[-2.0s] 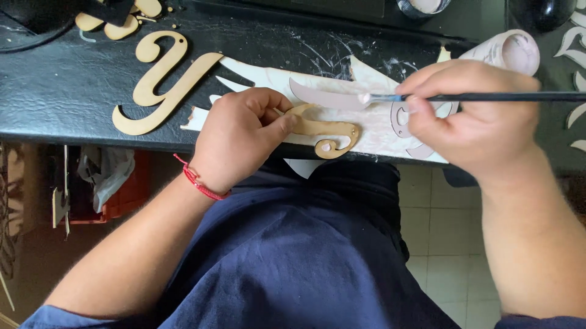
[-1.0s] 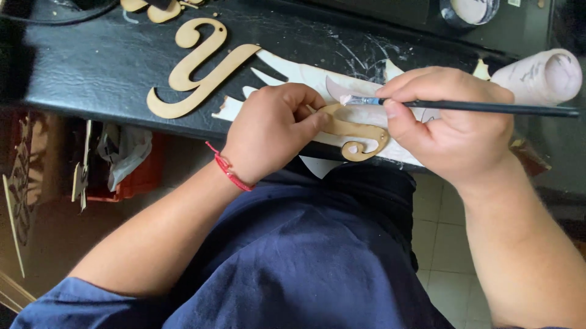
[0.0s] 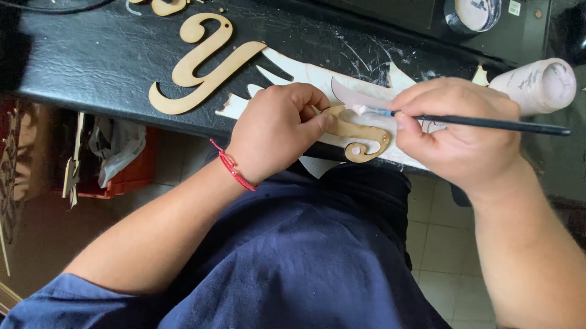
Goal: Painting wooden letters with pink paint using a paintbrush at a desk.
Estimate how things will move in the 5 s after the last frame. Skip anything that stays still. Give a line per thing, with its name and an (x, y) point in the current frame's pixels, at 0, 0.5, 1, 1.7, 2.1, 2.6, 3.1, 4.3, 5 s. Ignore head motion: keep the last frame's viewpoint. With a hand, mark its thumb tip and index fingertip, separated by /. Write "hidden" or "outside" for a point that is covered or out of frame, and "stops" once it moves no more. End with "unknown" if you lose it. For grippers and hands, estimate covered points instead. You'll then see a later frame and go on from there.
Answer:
black-handled paintbrush: (462, 120) (546, 178) (488, 125) (482, 124) (473, 112) (476, 113) (496, 125) (495, 157) (501, 145)
wooden script letter U with a curl: (359, 122) (363, 112) (364, 107) stops
left hand: (327, 118)/(326, 119) (330, 115)/(329, 113) (321, 106)/(329, 97) (325, 105)/(328, 103) (327, 103)/(327, 104) (325, 107)/(327, 105) stops
right hand: (400, 102)/(407, 108) (556, 184)/(536, 167) (443, 115)/(447, 119) (438, 114)/(451, 120) (417, 108)/(428, 112) (419, 107)/(429, 109) (455, 113)/(470, 117) (444, 139)/(454, 145) (453, 130)/(465, 135)

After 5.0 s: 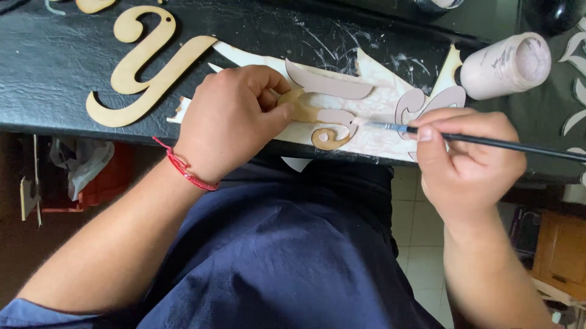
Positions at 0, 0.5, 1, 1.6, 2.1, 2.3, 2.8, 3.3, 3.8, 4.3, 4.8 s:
black-handled paintbrush: (472, 139) (470, 155) (466, 173) (453, 177) (439, 176) (432, 193) (429, 192) (419, 190) (432, 183) (418, 180) (418, 186)
right hand: (422, 125)/(434, 130) (421, 134)/(432, 142) (417, 148)/(423, 152) (411, 154)/(421, 159) (413, 160)/(418, 166) (393, 171)/(407, 171) (387, 170)/(400, 170) (381, 166)/(394, 166) (385, 161)/(398, 161) (375, 158)/(389, 157) (372, 164)/(388, 164)

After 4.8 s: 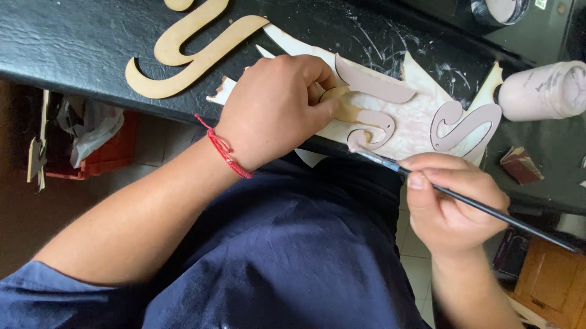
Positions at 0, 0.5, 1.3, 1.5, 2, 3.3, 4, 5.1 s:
black-handled paintbrush: (464, 199) (478, 191) (494, 185) (486, 181) (492, 175) (486, 138) (491, 143) (490, 145)
right hand: (417, 171)/(433, 173) (431, 164)/(443, 166) (434, 161)/(451, 164) (428, 160)/(444, 163) (426, 150)/(443, 157) (438, 128)/(453, 135) (449, 128)/(462, 137) (455, 121)/(463, 136)

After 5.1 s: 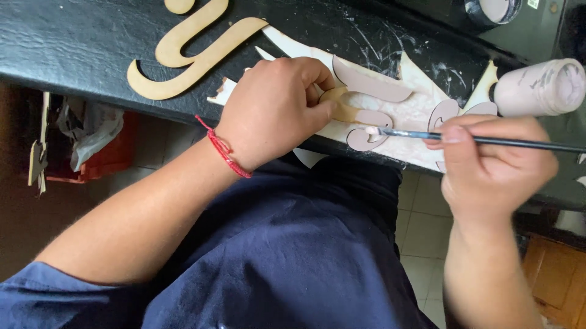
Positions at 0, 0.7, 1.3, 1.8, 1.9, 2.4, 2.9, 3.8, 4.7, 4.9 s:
black-handled paintbrush: (485, 141) (509, 132) (456, 68) (485, 114) (468, 106) (461, 122) (463, 82) (497, 99) (434, 106) (485, 100)
left hand: (322, 106)/(322, 102) (317, 106)/(330, 98) (318, 115)/(329, 101) (321, 143)/(317, 120) (324, 146)/(322, 107) (327, 140)/(322, 98) stops
right hand: (450, 118)/(458, 133) (473, 113)/(483, 121) (386, 85)/(392, 85) (438, 106)/(449, 107) (419, 104)/(433, 102) (412, 115)/(418, 120) (394, 95)/(404, 92) (427, 104)/(430, 108) (390, 112)/(394, 113) (398, 103)/(409, 105)

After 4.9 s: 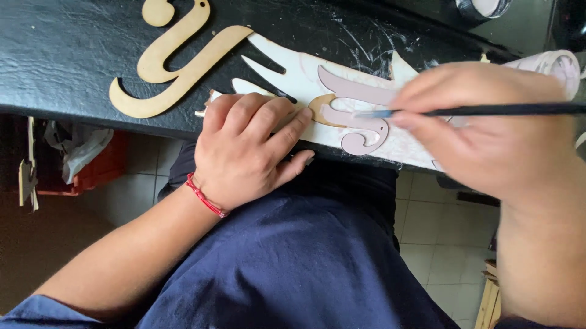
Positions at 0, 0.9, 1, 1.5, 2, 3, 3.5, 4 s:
black-handled paintbrush: (476, 111) (378, 201) (381, 201) (458, 214) (456, 118) (460, 100) (461, 77) (421, 42)
right hand: (388, 113)/(399, 116) (369, 185)/(375, 188) (374, 184)/(373, 187) (425, 186)/(444, 184) (401, 123)/(403, 116) (385, 103)/(393, 100) (399, 78)/(414, 81) (356, 60)/(371, 64)

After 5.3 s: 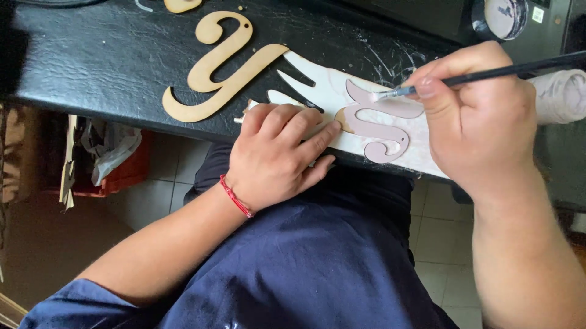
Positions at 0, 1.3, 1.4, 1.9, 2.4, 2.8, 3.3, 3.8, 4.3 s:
black-handled paintbrush: (481, 76) (466, 141) (473, 136) (471, 147) (483, 131) (463, 95) (461, 71) (393, 189) (388, 192)
left hand: (335, 156)/(337, 123) (338, 156)/(339, 125) (338, 156)/(339, 125) (338, 155)/(337, 124) (338, 156)/(335, 125) (337, 155)/(337, 124) (336, 155)/(335, 124) (326, 155)/(322, 137) (319, 151)/(319, 141)
right hand: (419, 71)/(423, 79) (399, 129)/(408, 129) (405, 121)/(413, 121) (412, 137)/(414, 138) (423, 127)/(424, 123) (391, 101)/(397, 99) (400, 70)/(407, 74) (366, 155)/(380, 163) (366, 167)/(375, 174)

